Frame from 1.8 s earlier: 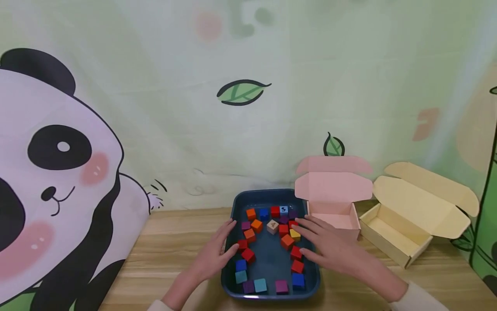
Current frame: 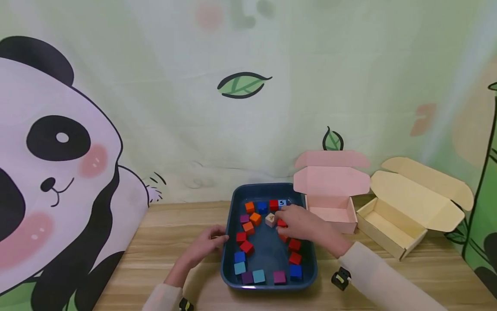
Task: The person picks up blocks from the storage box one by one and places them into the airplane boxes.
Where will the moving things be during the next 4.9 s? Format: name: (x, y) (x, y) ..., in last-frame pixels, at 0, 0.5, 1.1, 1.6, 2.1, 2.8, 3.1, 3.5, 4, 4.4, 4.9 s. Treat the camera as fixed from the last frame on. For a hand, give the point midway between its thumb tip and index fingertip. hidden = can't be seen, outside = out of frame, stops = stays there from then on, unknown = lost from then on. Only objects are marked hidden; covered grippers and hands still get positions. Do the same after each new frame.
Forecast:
red-orange wooden cube: (283, 238) (283, 238) (285, 236) (283, 237) (285, 229) (288, 219) (289, 215) (312, 199) (317, 208) (319, 215) (320, 217)
right hand: (271, 221) (268, 221) (271, 223) (273, 227) (271, 226) (279, 219) (284, 210) (300, 195) (306, 204) (307, 210) (307, 210)

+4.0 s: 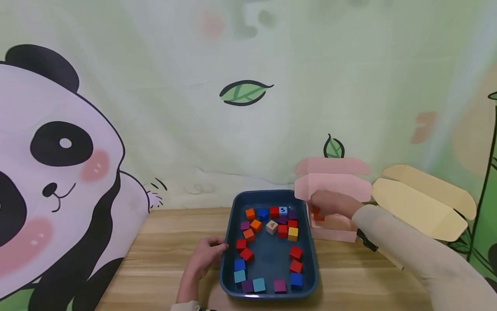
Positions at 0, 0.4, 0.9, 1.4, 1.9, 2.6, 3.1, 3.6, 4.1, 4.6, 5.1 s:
blue wooden cube: (262, 214) (262, 214) (262, 214) (262, 214) (262, 214) (262, 214) (262, 214) (260, 215) (261, 215) (269, 201) (305, 199)
right hand: (307, 211) (308, 217) (309, 217) (308, 219) (301, 205) (264, 208) (257, 210) (256, 211) (255, 210) (263, 199) (295, 199)

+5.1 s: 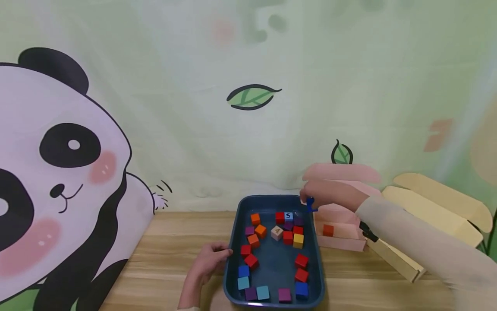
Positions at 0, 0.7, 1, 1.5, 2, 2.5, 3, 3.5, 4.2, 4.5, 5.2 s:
blue wooden cube: (311, 205) (340, 225) (340, 230) (336, 234) (341, 231) (331, 235) stops
red wooden cube: (280, 218) (280, 218) (280, 218) (280, 218) (280, 218) (280, 218) (280, 218) (280, 218) (279, 218) (280, 216) (293, 206)
right hand: (301, 204) (328, 219) (328, 224) (326, 232) (329, 227) (317, 228) (296, 213) (277, 211) (276, 214) (276, 212) (286, 202)

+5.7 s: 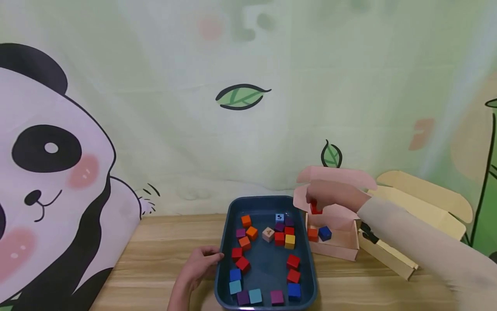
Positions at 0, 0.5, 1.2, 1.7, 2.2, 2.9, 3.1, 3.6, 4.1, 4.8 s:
blue wooden cube: (325, 233) (325, 233) (325, 233) (325, 233) (321, 229) (317, 226) (320, 229) (312, 223) stops
red wooden cube: (315, 208) (337, 227) (336, 233) (332, 234) hidden hidden hidden (327, 234) (321, 228) (321, 228)
right hand: (307, 205) (324, 223) (323, 226) (316, 227) (314, 224) (308, 223) (309, 226) (316, 227) unknown

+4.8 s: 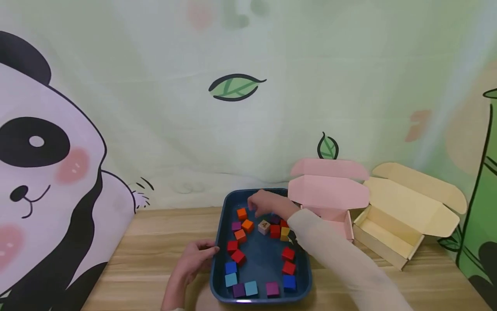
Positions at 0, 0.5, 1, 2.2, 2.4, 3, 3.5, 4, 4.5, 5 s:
orange wooden cube: (248, 225) (245, 225) (253, 212) (327, 218) (328, 222) stops
right hand: (250, 210) (242, 221) (249, 211) (317, 214) (316, 217) (313, 220) (317, 218) (316, 221) (303, 208) (253, 206)

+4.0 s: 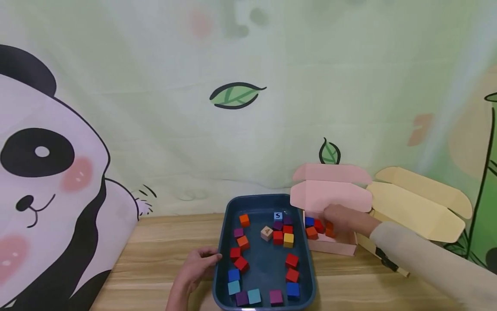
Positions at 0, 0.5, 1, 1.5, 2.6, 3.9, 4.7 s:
orange wooden cube: (245, 220) (245, 220) (245, 220) (243, 220) (264, 218) (337, 236) (338, 229)
right hand: (319, 227) (306, 214) (256, 212) (239, 217) (260, 216) (325, 231) (318, 220)

